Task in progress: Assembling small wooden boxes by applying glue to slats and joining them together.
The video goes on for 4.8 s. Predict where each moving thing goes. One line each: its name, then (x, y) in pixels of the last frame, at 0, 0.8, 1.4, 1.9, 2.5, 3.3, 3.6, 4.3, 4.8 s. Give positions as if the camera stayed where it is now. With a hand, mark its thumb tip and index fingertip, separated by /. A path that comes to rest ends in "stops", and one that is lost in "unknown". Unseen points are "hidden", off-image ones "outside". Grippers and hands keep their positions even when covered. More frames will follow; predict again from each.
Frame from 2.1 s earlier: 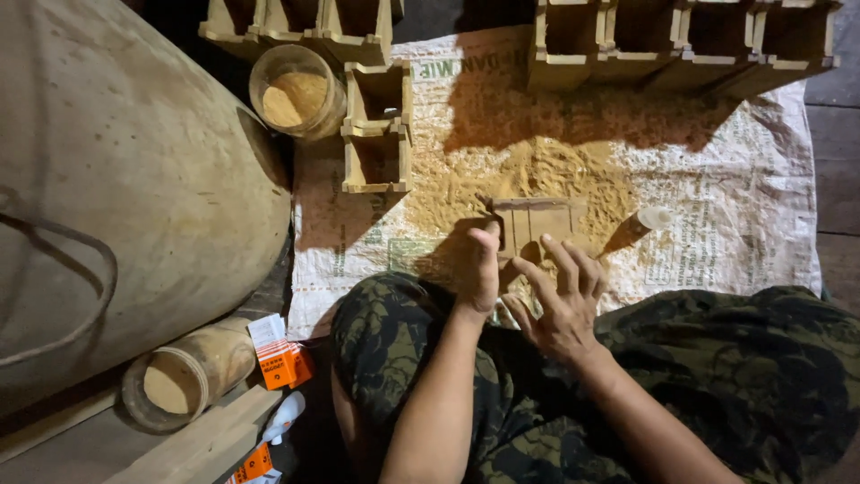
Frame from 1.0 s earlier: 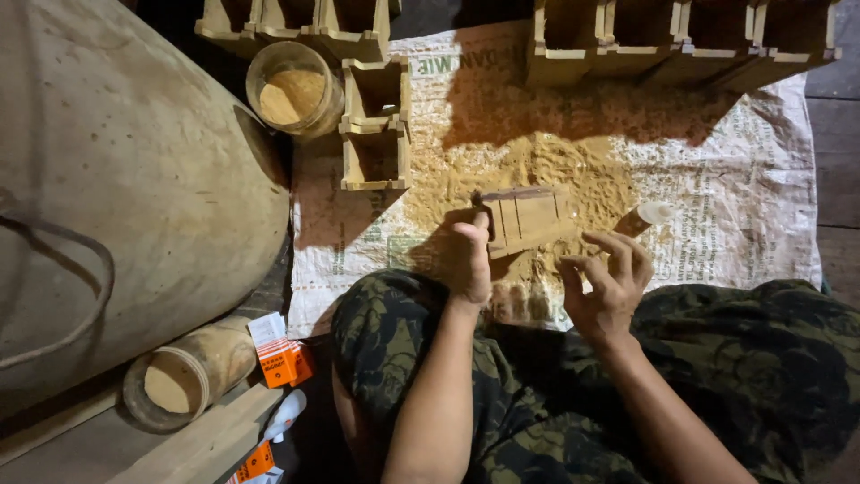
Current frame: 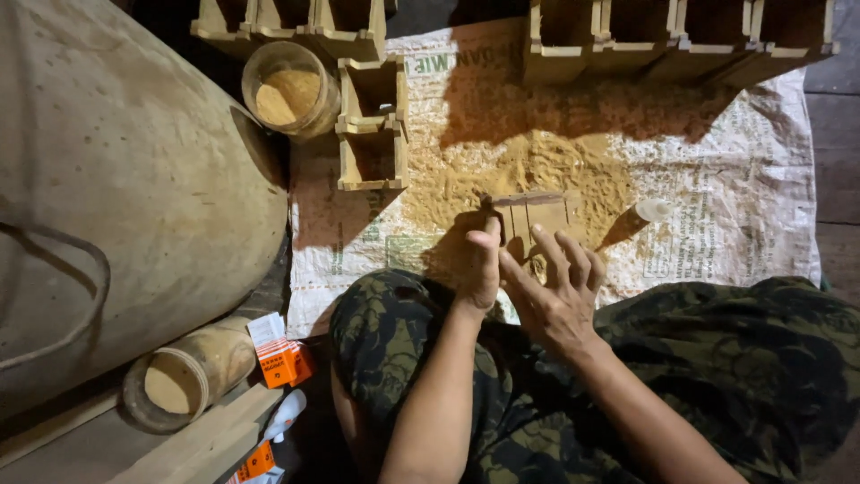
small grooved wooden box: (533, 222) (536, 226) (531, 225) (529, 229) (530, 229) (541, 235) (541, 236) (537, 236) (546, 239)
left hand: (502, 221)/(519, 229) (485, 229)/(509, 226) (471, 226)/(501, 225) (478, 229)/(497, 223) (469, 230)/(496, 218) (489, 241)/(505, 228) (488, 240)/(505, 227) (484, 237)/(502, 229) (494, 245)/(507, 235)
right hand: (504, 277)/(501, 256) (511, 284)/(514, 265) (518, 284)/(522, 270) (520, 281)/(524, 249) (569, 245)/(583, 222) (560, 267)/(580, 227) (557, 273)/(578, 227) (583, 247)/(582, 229) (539, 249)/(577, 238)

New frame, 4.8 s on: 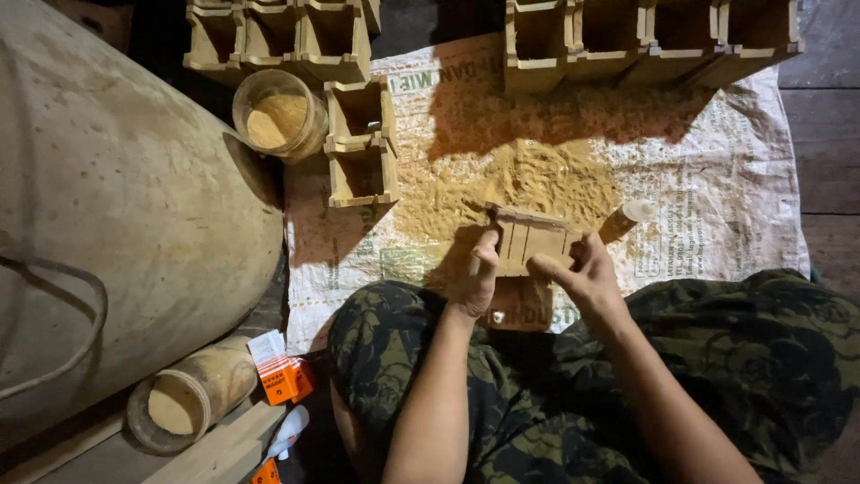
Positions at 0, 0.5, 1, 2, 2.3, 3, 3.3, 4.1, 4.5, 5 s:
small grooved wooden box: (535, 243) (531, 239) (530, 241) (499, 219) (505, 222) (519, 227) (518, 229) (517, 223) (518, 223) (528, 223)
left hand: (485, 251)/(498, 241) (492, 244)/(505, 236) (487, 248)/(497, 231) (437, 225)/(459, 209) (450, 227)/(470, 206) (466, 230)/(496, 217) (464, 230)/(492, 230) (500, 239)/(485, 223) (496, 236)/(481, 223) (492, 235)/(480, 225)
right hand: (525, 254)/(563, 241) (508, 265)/(560, 242) (509, 269)/(553, 244) (565, 282)/(565, 258) (561, 272)/(561, 267) (530, 271)/(512, 266) (529, 274)/(513, 272) (560, 270)/(547, 266) (553, 285)/(557, 283) (503, 259)/(496, 260)

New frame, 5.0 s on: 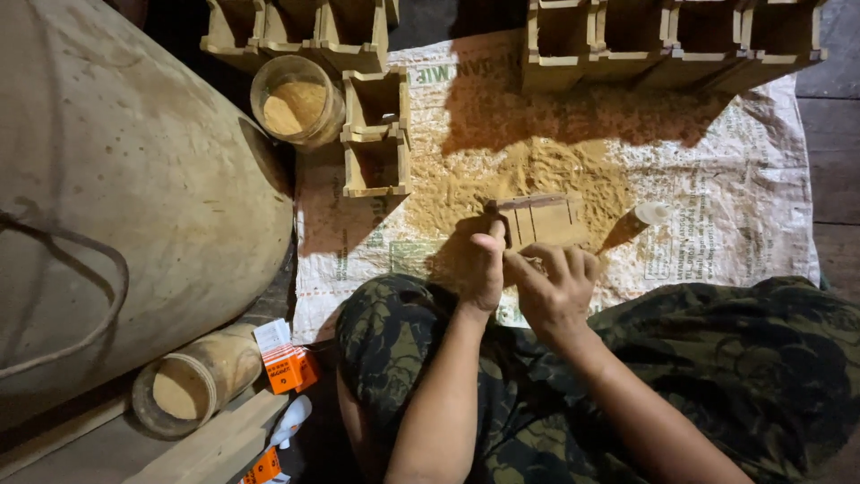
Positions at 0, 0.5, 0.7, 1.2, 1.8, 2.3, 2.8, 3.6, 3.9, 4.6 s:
small white glue bottle: (649, 215) (649, 215) (649, 215) (649, 215) (649, 215) (649, 215) (642, 227) (541, 282) stops
left hand: (503, 234)/(490, 224) (492, 232)/(481, 224) (487, 233)/(478, 226) (478, 230)/(469, 224) (470, 231)/(461, 227) (465, 235)/(454, 232) (478, 228)/(508, 234) (467, 228)/(507, 231) (470, 225)/(509, 229) (476, 223)/(515, 224)
right hand: (516, 259)/(509, 259) (521, 271)/(504, 262) (516, 273)/(503, 262) (513, 267)/(545, 200) (550, 222)/(566, 202) (626, 218)/(690, 210) (631, 223)/(634, 225) (547, 285)/(545, 273) (547, 285)/(543, 276) (545, 285)/(538, 278)

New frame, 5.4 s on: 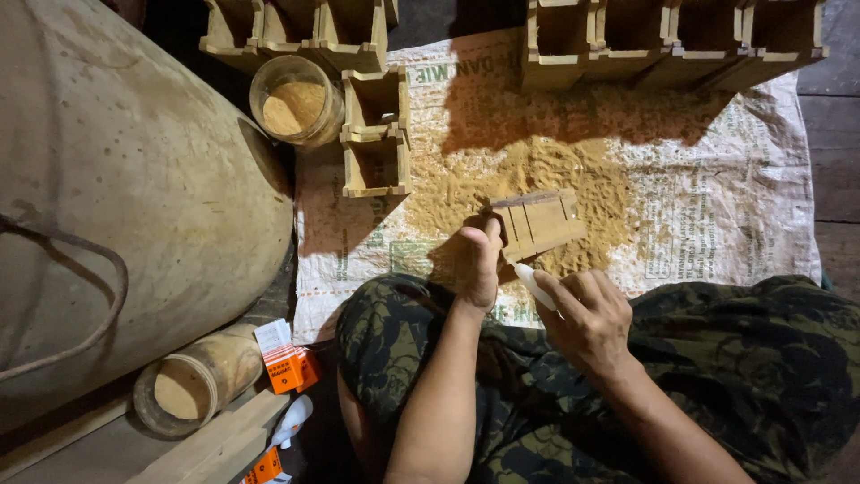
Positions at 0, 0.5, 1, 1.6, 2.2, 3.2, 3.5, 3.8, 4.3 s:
small grooved wooden box: (536, 225) (535, 224) (536, 224) (535, 225) (535, 226) (533, 227) (534, 228) (521, 225) (488, 213)
small white glue bottle: (536, 286) (541, 284) (552, 281) (565, 275) (581, 271) (601, 266) (605, 265) (638, 247) (657, 226)
left hand: (475, 226)/(507, 241) (476, 228)/(507, 243) (478, 226)/(508, 238) (472, 227)/(505, 227) (477, 228)/(513, 234) (475, 234)/(510, 243) (478, 233)/(510, 244) (500, 246)/(498, 242) (479, 241)/(477, 212)
right hand: (545, 288)/(537, 284) (548, 287)/(539, 278) (556, 284)/(553, 276) (573, 278)/(568, 273) (585, 272)/(584, 269) (598, 262)/(601, 262) (603, 260)/(608, 263) (622, 252)/(645, 245) (656, 235)/(676, 223)

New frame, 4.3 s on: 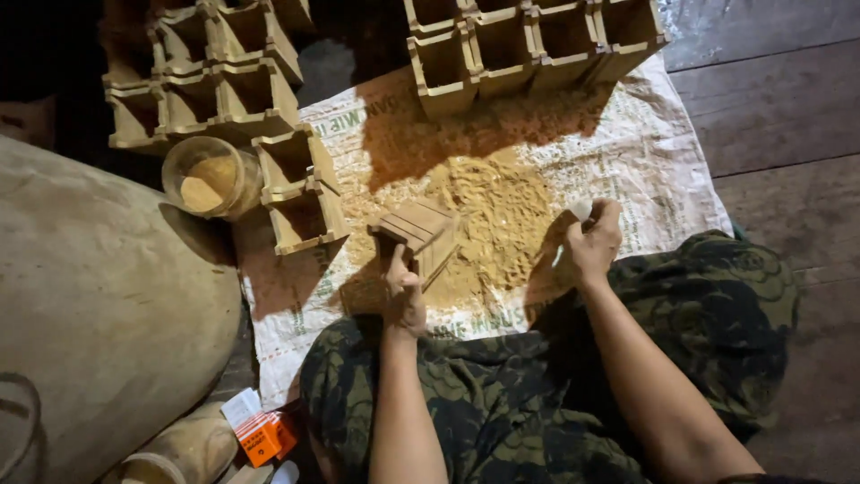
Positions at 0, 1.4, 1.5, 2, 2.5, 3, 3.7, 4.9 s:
small grooved wooden box: (418, 239) (439, 280) (444, 284) (450, 285) (454, 283) (450, 285) stops
small white glue bottle: (579, 215) (563, 238) (567, 232) (564, 233) (564, 233) (543, 246) (514, 263) (503, 271)
left hand: (411, 268)/(410, 240) (400, 265)/(417, 263) (405, 267)/(421, 266) (413, 264)/(426, 268) (419, 262)/(432, 268) (407, 264)/(424, 267) (397, 262)/(415, 265) (396, 265)/(417, 262)
right hand: (582, 223)/(595, 208) (579, 241)/(571, 233) (554, 248)/(553, 238) (488, 256)/(494, 240) (479, 277)/(491, 238) (552, 254)/(545, 234) (515, 268)/(516, 251) (506, 271)/(503, 266)

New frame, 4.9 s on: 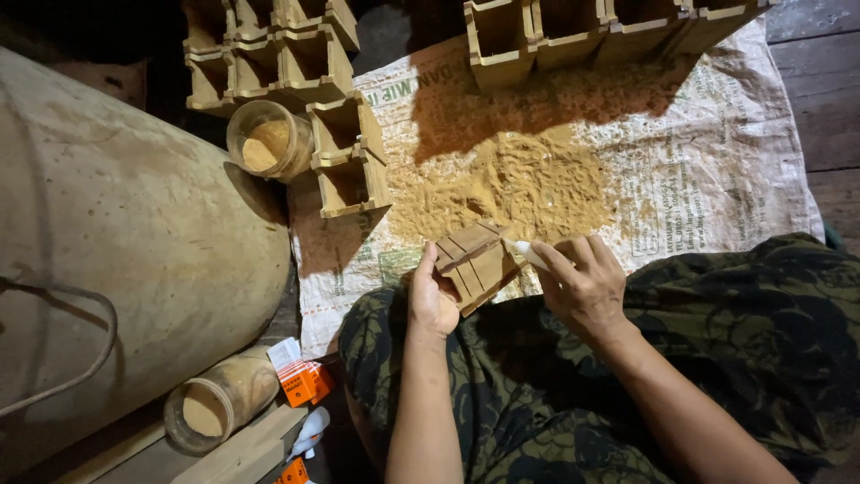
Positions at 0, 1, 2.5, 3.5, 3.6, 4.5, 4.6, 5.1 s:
small grooved wooden box: (477, 265) (476, 263) (472, 232) (486, 242) stops
small white glue bottle: (535, 254) (566, 237) (638, 213) stops
left hand: (431, 238)/(452, 237) (432, 238)/(446, 236) (465, 269)/(483, 249) (501, 278)/(456, 197) (501, 277)/(454, 195) (503, 279)/(451, 202) stops
right hand: (540, 255)/(537, 249) (570, 243)/(579, 235) (554, 226)/(552, 211) (528, 212)/(529, 206) (522, 214)/(522, 209) (517, 193)/(519, 194) (521, 194)/(523, 194) (532, 161)/(536, 154)

